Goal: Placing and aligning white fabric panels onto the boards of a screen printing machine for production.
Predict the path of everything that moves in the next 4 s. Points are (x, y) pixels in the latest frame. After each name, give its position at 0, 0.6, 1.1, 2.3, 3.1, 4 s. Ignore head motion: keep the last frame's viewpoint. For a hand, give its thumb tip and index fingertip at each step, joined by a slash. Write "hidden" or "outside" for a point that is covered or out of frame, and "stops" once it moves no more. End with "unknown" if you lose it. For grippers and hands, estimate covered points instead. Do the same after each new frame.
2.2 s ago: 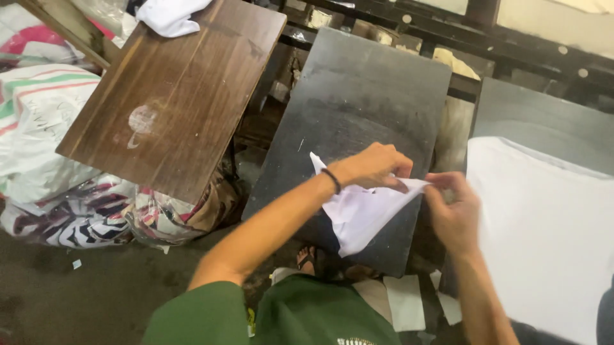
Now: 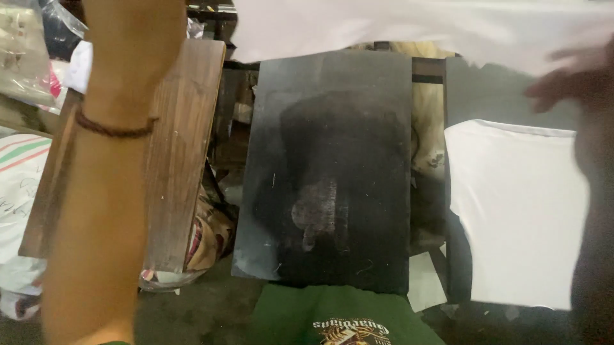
white fabric panel: (403, 24) (345, 108) (337, 164) (335, 188) (326, 180) (326, 180)
white fabric panel: (79, 65) (79, 65) (79, 65) (79, 65) (77, 48) (25, 219)
left hand: (223, 3)/(207, 43) (281, 172)/(278, 176) (262, 237)/(248, 236) (270, 287)/(267, 280) (134, 97)/(130, 81) (93, 258)/(98, 255)

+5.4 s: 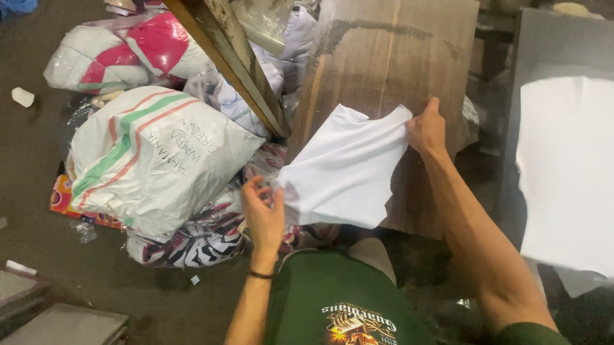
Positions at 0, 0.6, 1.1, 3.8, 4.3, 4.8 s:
white fabric panel: (343, 168) (281, 195) (162, 260) (440, 87) outside (411, 38)
left hand: (284, 188)/(262, 177) (322, 159)/(327, 174) (260, 163)/(235, 202) outside outside (339, 72)/(332, 82)
right hand: (407, 122)/(422, 106) (360, 164)/(345, 137) (292, 214)/(283, 206) unknown

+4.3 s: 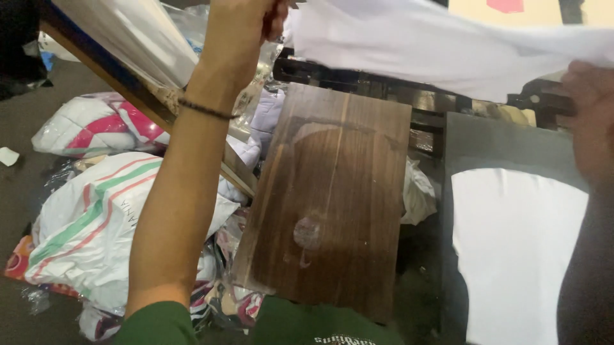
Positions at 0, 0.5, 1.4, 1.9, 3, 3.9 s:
white fabric panel: (441, 48) (355, 143) (335, 187) (330, 219) stops
left hand: outside/(267, 6) (296, 164)/(291, 171) (270, 236)/(266, 232) (256, 290)/(254, 283) (266, 234)/(265, 225) (278, 134)/(274, 135)
right hand: (580, 78)/(550, 97) (429, 184)/(424, 188) (397, 262)/(395, 263) (403, 310)/(401, 309) (393, 263)/(400, 257) (416, 164)/(419, 167)

